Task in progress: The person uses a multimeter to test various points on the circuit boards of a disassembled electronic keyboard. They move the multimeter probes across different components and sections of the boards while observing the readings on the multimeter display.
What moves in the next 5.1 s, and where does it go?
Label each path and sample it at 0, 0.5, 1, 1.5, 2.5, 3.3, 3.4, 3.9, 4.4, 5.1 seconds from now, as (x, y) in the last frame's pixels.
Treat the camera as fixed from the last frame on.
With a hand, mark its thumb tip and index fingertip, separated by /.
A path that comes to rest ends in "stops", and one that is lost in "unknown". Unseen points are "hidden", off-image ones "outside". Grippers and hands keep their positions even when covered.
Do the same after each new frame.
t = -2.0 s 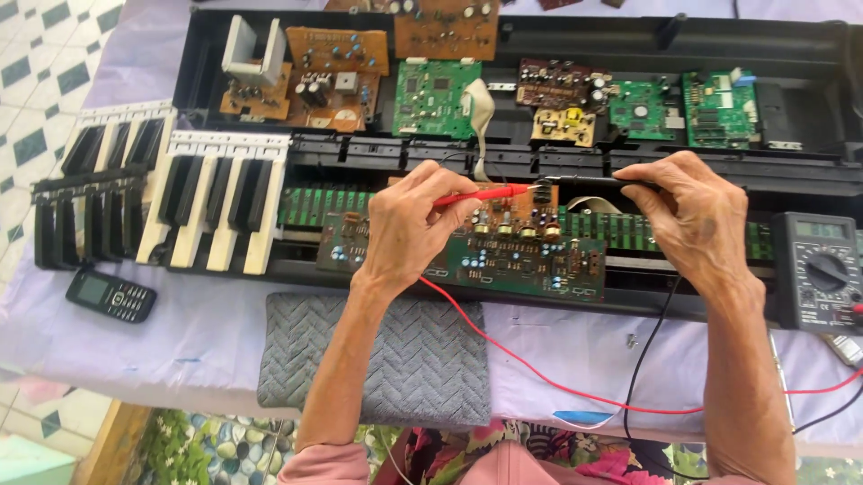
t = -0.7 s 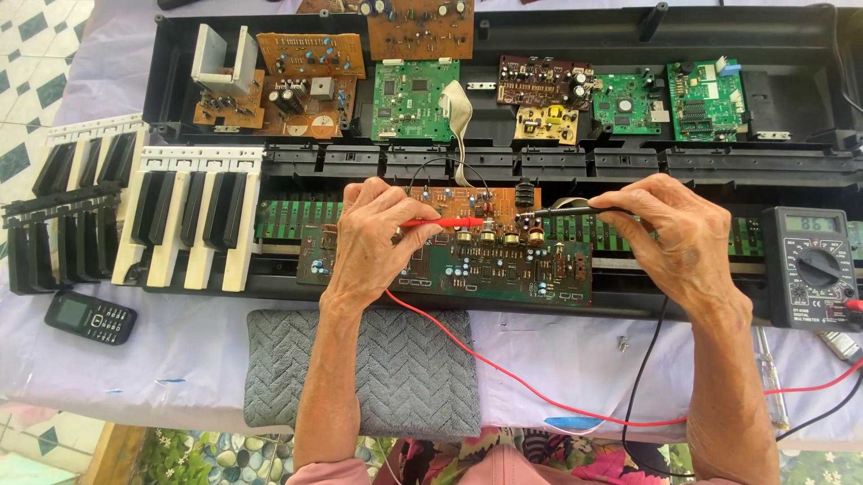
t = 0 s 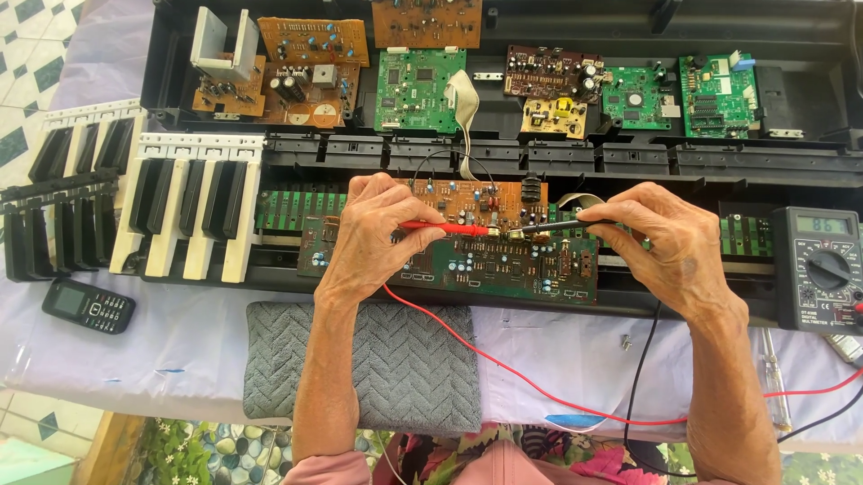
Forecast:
red multimeter probe: (445, 228) (439, 235) (428, 238) (426, 239) (409, 244) (422, 243) (432, 243) (452, 251) (485, 251) (490, 248)
black multimeter probe: (572, 225) (553, 239) (533, 247) (527, 252) (555, 228) (559, 235) (559, 239) (583, 243) (616, 235) (604, 235)
left hand: (448, 230)/(440, 224) (446, 239)/(434, 234) (437, 243)/(424, 239) (435, 243)/(420, 242) (421, 250)/(403, 241) (433, 247)/(413, 242) (437, 247)/(423, 242) (456, 255)/(448, 250) (487, 254)/(479, 245) (494, 249)/(484, 241)
right hand: (590, 223)/(584, 213) (574, 237)/(565, 228) (556, 246)/(546, 236) (542, 250)/(532, 243) (552, 235)/(541, 221) (568, 240)/(561, 225) (571, 243)/(567, 228) (596, 245)/(593, 234) (636, 234)/(631, 224) (622, 232)/(617, 222)

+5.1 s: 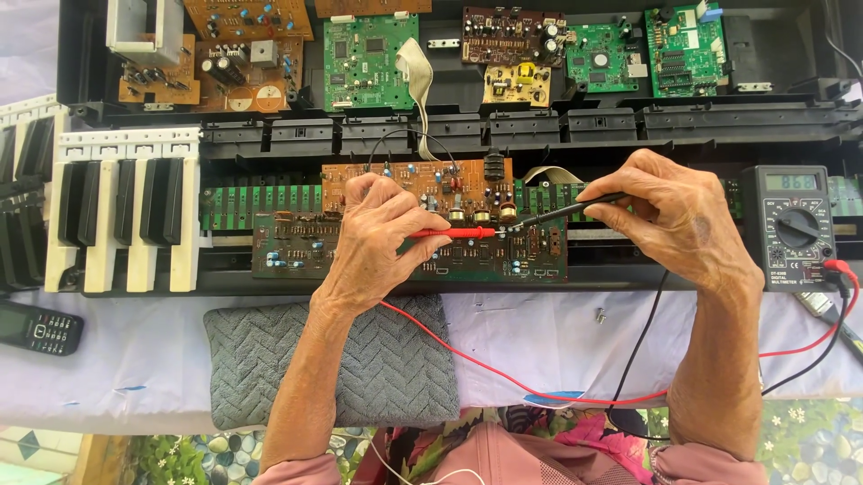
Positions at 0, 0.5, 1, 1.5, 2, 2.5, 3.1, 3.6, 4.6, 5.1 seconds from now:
red multimeter probe: (450, 233) (451, 234) (451, 234) (450, 233) (455, 232) (455, 234) (457, 234) (460, 232) (446, 211) (476, 73)
black multimeter probe: (569, 210) (571, 208) (571, 209) (571, 208) (574, 208) (613, 124) (589, 45) (583, 58) (577, 63) (575, 53)
left hand: (454, 234)/(443, 227) (455, 234)/(443, 229) (455, 233)/(443, 229) (456, 234)/(444, 230) (455, 235)/(443, 229) (448, 233)/(443, 231) (453, 234)/(445, 230) (455, 231)/(448, 230) (441, 212)/(435, 208) (465, 78)/(464, 78)
right hand: (588, 205)/(582, 195) (589, 204)/(583, 194) (588, 207)/(582, 196) (588, 205)/(582, 195) (587, 208)/(584, 200) (611, 127)/(616, 118) (593, 41)/(596, 38) (588, 55)/(592, 53) (586, 58)/(590, 56) (580, 55)/(585, 49)

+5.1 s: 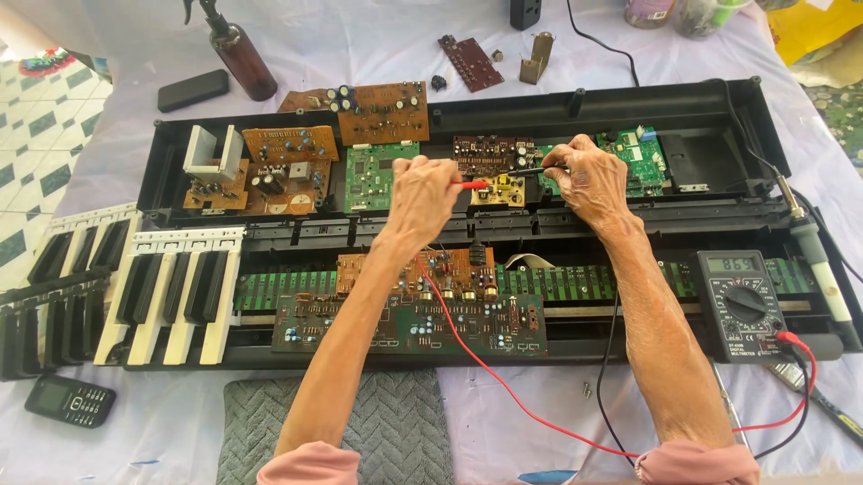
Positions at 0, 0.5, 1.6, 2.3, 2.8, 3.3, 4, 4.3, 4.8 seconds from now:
red multimeter probe: (461, 186) (470, 185) (467, 186) (462, 186) (464, 179) (439, 182) (409, 192) (440, 200) (434, 211)
black multimeter probe: (539, 170) (529, 180) (536, 172) (517, 184) (516, 183) (519, 184) (520, 184) stops
left hand: (453, 190)/(452, 190) (460, 191)/(458, 187) (455, 194)/(452, 190) (453, 194)/(452, 190) (448, 171)/(446, 186) (433, 183)/(424, 186) (408, 195)/(401, 195) (438, 208)/(431, 203) (427, 214)/(421, 212)
right hand: (544, 171)/(546, 167) (535, 181)/(536, 178) (546, 174)/(548, 170) (527, 185)/(528, 180) (526, 186)/(528, 178) (527, 186)/(528, 178) (531, 186)/(529, 180) stops

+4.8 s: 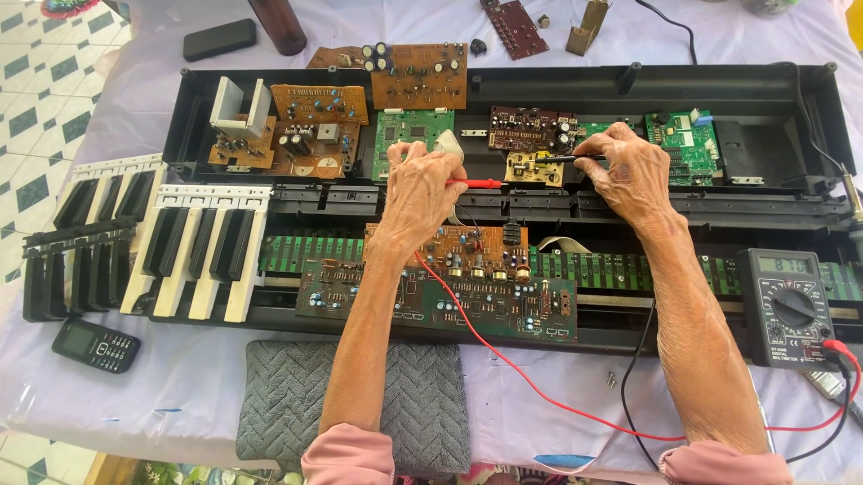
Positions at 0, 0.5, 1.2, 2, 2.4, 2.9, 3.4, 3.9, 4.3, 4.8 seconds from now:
red multimeter probe: (472, 183) (457, 205) (455, 241) (455, 250) (462, 252) (454, 249) (455, 248) (454, 248) (426, 238) (421, 239)
black multimeter probe: (569, 159) (572, 155) (581, 138) (569, 238) (559, 240) (552, 236) (548, 236) (548, 237) (542, 229) (525, 230)
left hand: (464, 186)/(459, 183) (450, 208)/(444, 207) (452, 246)/(444, 242) (454, 250)/(447, 247) (463, 253)/(452, 252) (454, 248)/(446, 246) (455, 249)/(446, 244) (454, 248)/(446, 245) (426, 240)/(419, 238) (421, 240)/(415, 239)
right hand: (578, 159)/(580, 154) (578, 156)/(581, 150) (587, 146)/(591, 139) (583, 234)/(578, 230) (570, 239)/(568, 234) (567, 228)/(565, 229) (562, 228)/(559, 228) (560, 233)/(557, 230) (551, 224)/(550, 219) (539, 225)/(532, 220)

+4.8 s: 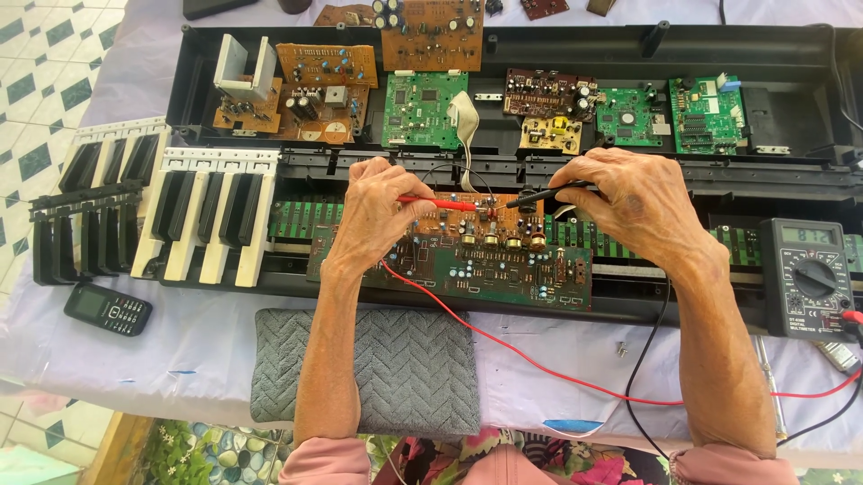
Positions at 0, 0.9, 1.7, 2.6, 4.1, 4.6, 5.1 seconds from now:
red multimeter probe: (437, 203) (431, 199) (426, 209) (413, 210) (407, 218) (408, 228) (408, 226)
black multimeter probe: (546, 194) (530, 192) (533, 203) (516, 205) stops
left hand: (437, 204)/(430, 203) (433, 196)/(425, 199) (424, 208)/(418, 211) (413, 207)/(409, 208) (404, 218)/(399, 220) (408, 231)/(400, 229) (409, 231)/(399, 230)
right hand: (561, 188)/(553, 184) (540, 187)/(543, 185) (546, 198)/(541, 193) (528, 202)/(527, 198) (528, 211)/(522, 203) (528, 212)/(523, 204) (530, 200)/(519, 201)

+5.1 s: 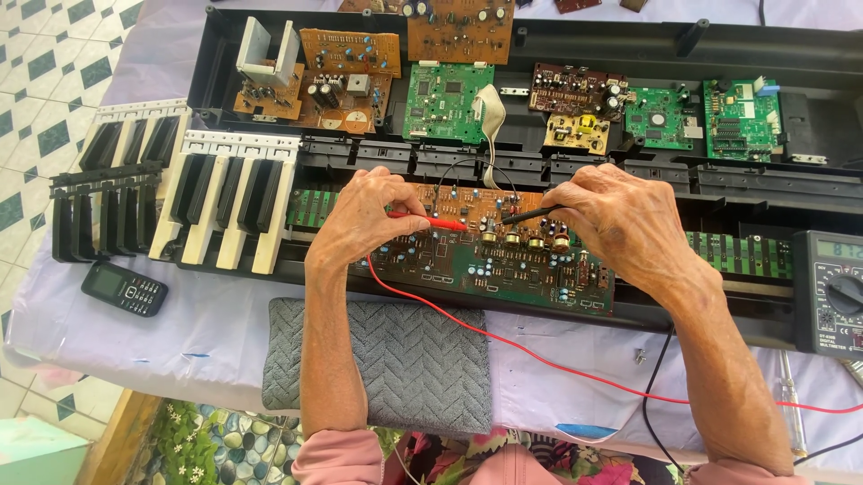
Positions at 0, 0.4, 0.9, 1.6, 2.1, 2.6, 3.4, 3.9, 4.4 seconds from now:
red multimeter probe: (429, 221) (424, 219) (462, 217) (463, 213) stops
black multimeter probe: (542, 212) (573, 200) (562, 213) (566, 199) (561, 195) (555, 197) (552, 199) (556, 199) (568, 189)
left hand: (429, 226)/(419, 225) (423, 222)/(417, 223) (464, 221)/(454, 221) (465, 216)/(454, 216) (462, 209)/(452, 214) (463, 210)/(453, 214) (462, 213)/(459, 213) (461, 213)/(458, 212) (457, 209)/(449, 214)
right hand: (557, 201)/(545, 201) (590, 192)/(578, 191) (576, 207)/(569, 205) (583, 194)/(571, 189) (576, 190)/(568, 188) (570, 193)/(560, 189) (564, 197)/(565, 194) (566, 196)/(570, 192) (586, 187)/(581, 180)

